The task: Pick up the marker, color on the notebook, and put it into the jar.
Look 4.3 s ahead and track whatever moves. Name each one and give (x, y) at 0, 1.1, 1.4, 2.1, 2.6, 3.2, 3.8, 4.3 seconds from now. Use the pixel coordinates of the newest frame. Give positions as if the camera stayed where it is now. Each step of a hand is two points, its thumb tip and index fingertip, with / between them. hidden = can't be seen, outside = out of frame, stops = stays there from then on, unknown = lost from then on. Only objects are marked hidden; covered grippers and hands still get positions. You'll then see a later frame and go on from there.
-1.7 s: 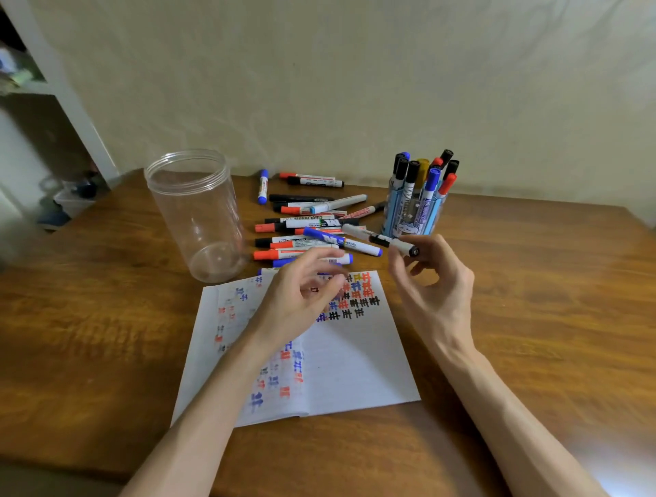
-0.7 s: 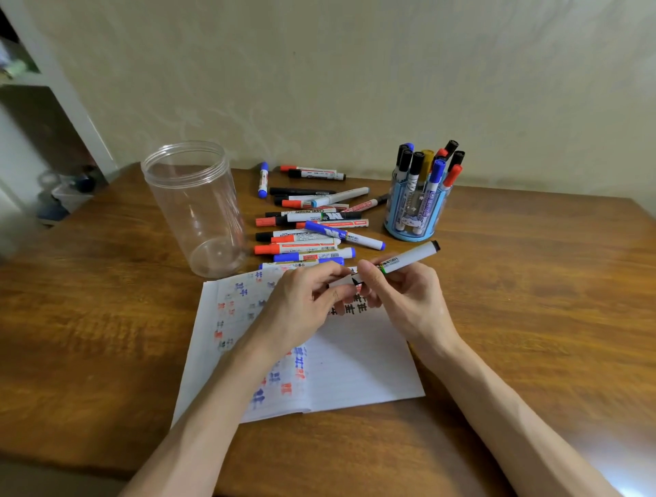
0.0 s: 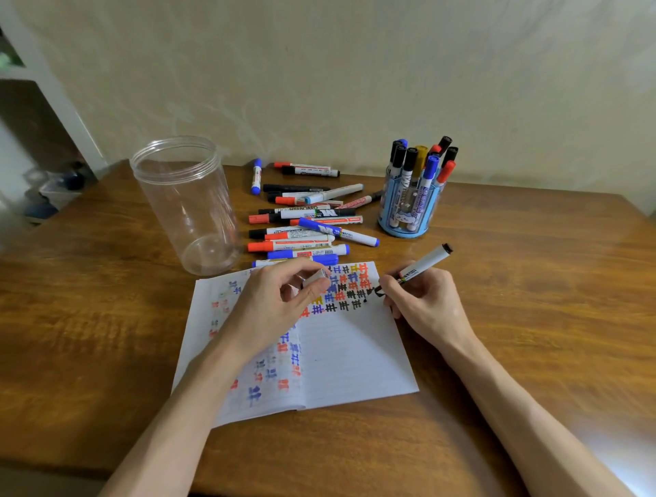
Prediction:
white marker with black end: (416, 267) (414, 269) (414, 268) (417, 266) (417, 261) (383, 275) (372, 292) (355, 283)
left hand: (327, 280)/(329, 272) (329, 285)/(329, 275) (330, 287)/(330, 275) (323, 283)/(330, 267) (327, 291)/(329, 273) (336, 298)/(339, 280) (332, 297)/(337, 277) (320, 280)/(320, 269)
right hand: (384, 278)/(383, 287) (382, 275)/(383, 285) (383, 278)/(385, 289) (385, 274)/(388, 287) (386, 262)/(387, 267) (377, 268)/(364, 272) (372, 300)/(367, 289) (356, 293)/(350, 280)

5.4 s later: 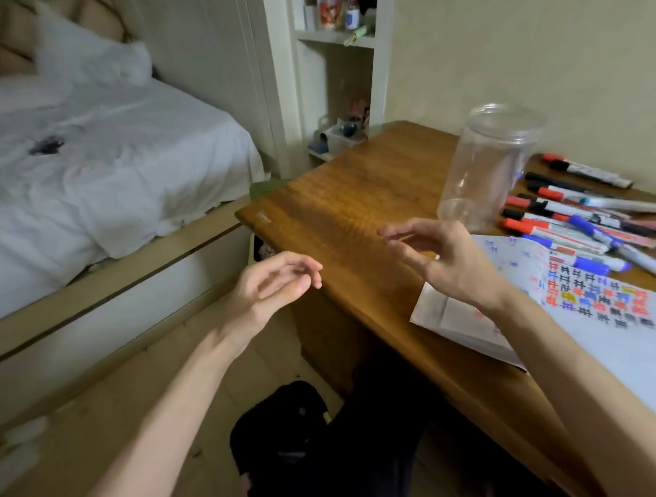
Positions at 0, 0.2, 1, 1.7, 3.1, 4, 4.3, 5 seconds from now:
blue-capped marker with gold label: (567, 256) (567, 256) (567, 256) (592, 246) outside outside outside outside
left hand: (310, 280)/(322, 271) (377, 263)/(388, 260) (590, 247)/(605, 246) (579, 246)/(585, 243) (649, 283)/(625, 308) (631, 286)/(640, 285) (644, 292)/(637, 278) (644, 282)/(651, 302)
right hand: (397, 243)/(387, 234) (461, 247)/(449, 239) (603, 285)/(611, 261) (616, 265)/(620, 258) outside outside/(652, 278) outside/(647, 281) outside

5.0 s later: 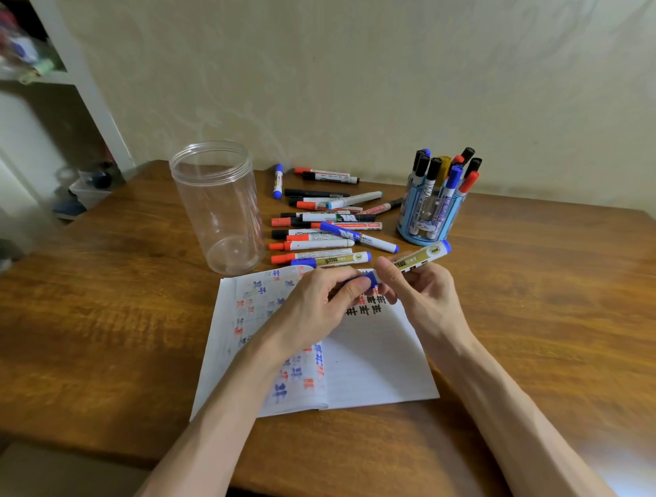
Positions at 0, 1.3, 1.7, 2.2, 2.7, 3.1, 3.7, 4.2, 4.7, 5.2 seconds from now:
blue-capped marker with gold label: (402, 264) (460, 259) (432, 263) (431, 275) (424, 278) (428, 278) (433, 275) (425, 279) (429, 277) (431, 277)
left hand: (367, 277)/(378, 290) (328, 271)/(335, 282) (347, 286)/(347, 282) (352, 294)/(349, 289) stops
right hand: (379, 259)/(377, 280) (429, 243)/(418, 265) (404, 258)/(405, 272) (402, 277)/(402, 292) (396, 284)/(399, 297) (401, 283)/(404, 292) (405, 283)/(408, 293) (396, 287)/(399, 298) (399, 286)/(402, 295) (402, 284)/(405, 292)

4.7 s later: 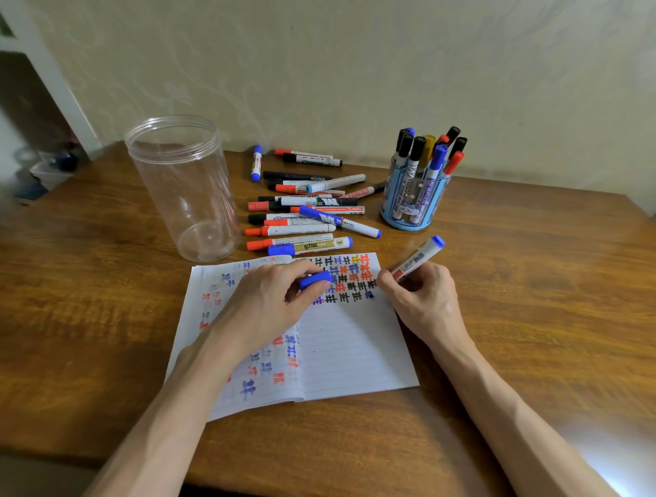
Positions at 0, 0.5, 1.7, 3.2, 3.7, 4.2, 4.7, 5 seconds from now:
blue-capped marker with gold label: (411, 262) (413, 262) (363, 278) (304, 234) (156, 83) (206, 200) (202, 210) (202, 210)
blue-capped marker with gold label: (310, 246) (310, 246) (310, 246) (310, 246) (310, 246) (314, 244) (319, 237) (340, 239)
left hand: (329, 283)/(327, 274) (329, 282)/(327, 274) (328, 287)/(334, 264) (288, 218)/(283, 206) (111, 37)/outside (162, 124)/(170, 114) (249, 221)/(265, 212) (314, 241)/(319, 217)
right hand: (380, 271)/(383, 281) (383, 269)/(386, 278) (371, 275)/(359, 272) (327, 263)/(319, 252) (308, 236)/(305, 211) (329, 247)/(325, 236) (332, 239)/(334, 231) (352, 236)/(354, 234)

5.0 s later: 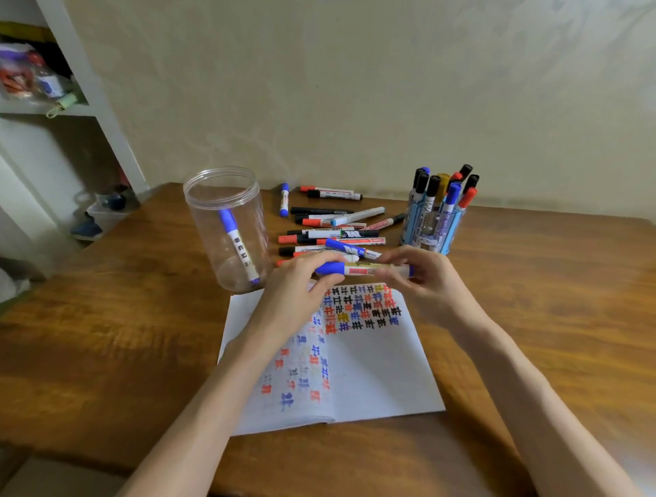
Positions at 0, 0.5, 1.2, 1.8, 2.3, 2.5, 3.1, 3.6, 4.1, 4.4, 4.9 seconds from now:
blue-capped marker with gold label: (365, 270) (414, 289) (449, 278) (443, 289) (446, 290) (444, 290) (441, 292) (444, 291) (446, 290) (451, 287) (421, 286)
left hand: (342, 272)/(346, 250) (387, 305)/(389, 303) (349, 289)/(354, 303) (361, 307)/(359, 306) (360, 306)/(358, 307) (360, 307)/(358, 307) (360, 307)/(358, 307) (360, 307)/(358, 306) (360, 308)/(358, 305) (360, 307)/(359, 303) (365, 314)/(360, 296)
right hand: (376, 267)/(378, 265) (395, 280)/(394, 301) (429, 272)/(427, 293) (412, 296)/(416, 303) (415, 296)/(420, 305) (411, 298)/(415, 307) (409, 297)/(414, 306) (412, 299)/(416, 307) (415, 298)/(419, 307) (423, 290)/(424, 298) (402, 284)/(397, 288)

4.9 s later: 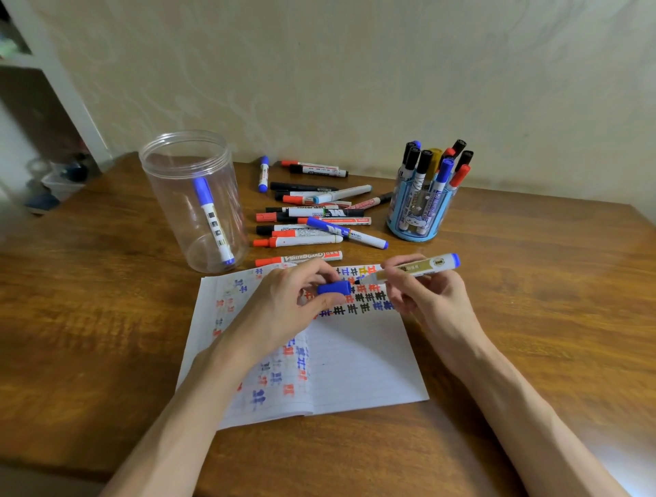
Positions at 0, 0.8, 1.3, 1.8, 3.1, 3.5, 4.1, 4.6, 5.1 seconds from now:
blue-capped marker with gold label: (408, 270) (378, 285) (377, 286) (375, 290) (296, 242) (152, 99) (194, 200) (205, 218) (205, 218)
red-capped marker: (298, 258) (298, 258) (298, 258) (298, 258) (298, 258) (298, 258) (302, 259) (302, 248) (371, 262)
left hand: (347, 299)/(342, 280) (341, 296)/(340, 275) (341, 296)/(339, 275) (343, 300)/(342, 277) (283, 221)/(268, 184) (116, 62)/(84, 21) (164, 140)/(166, 129) (229, 218)/(220, 196) (344, 284)/(345, 264)
right hand: (388, 267)/(382, 272) (382, 289)/(376, 279) (384, 288)/(379, 280) (376, 293)/(375, 283) (314, 270)/(311, 252) (298, 245)/(296, 224) (308, 254)/(305, 243) (307, 248)/(305, 241) (366, 252)/(361, 273)

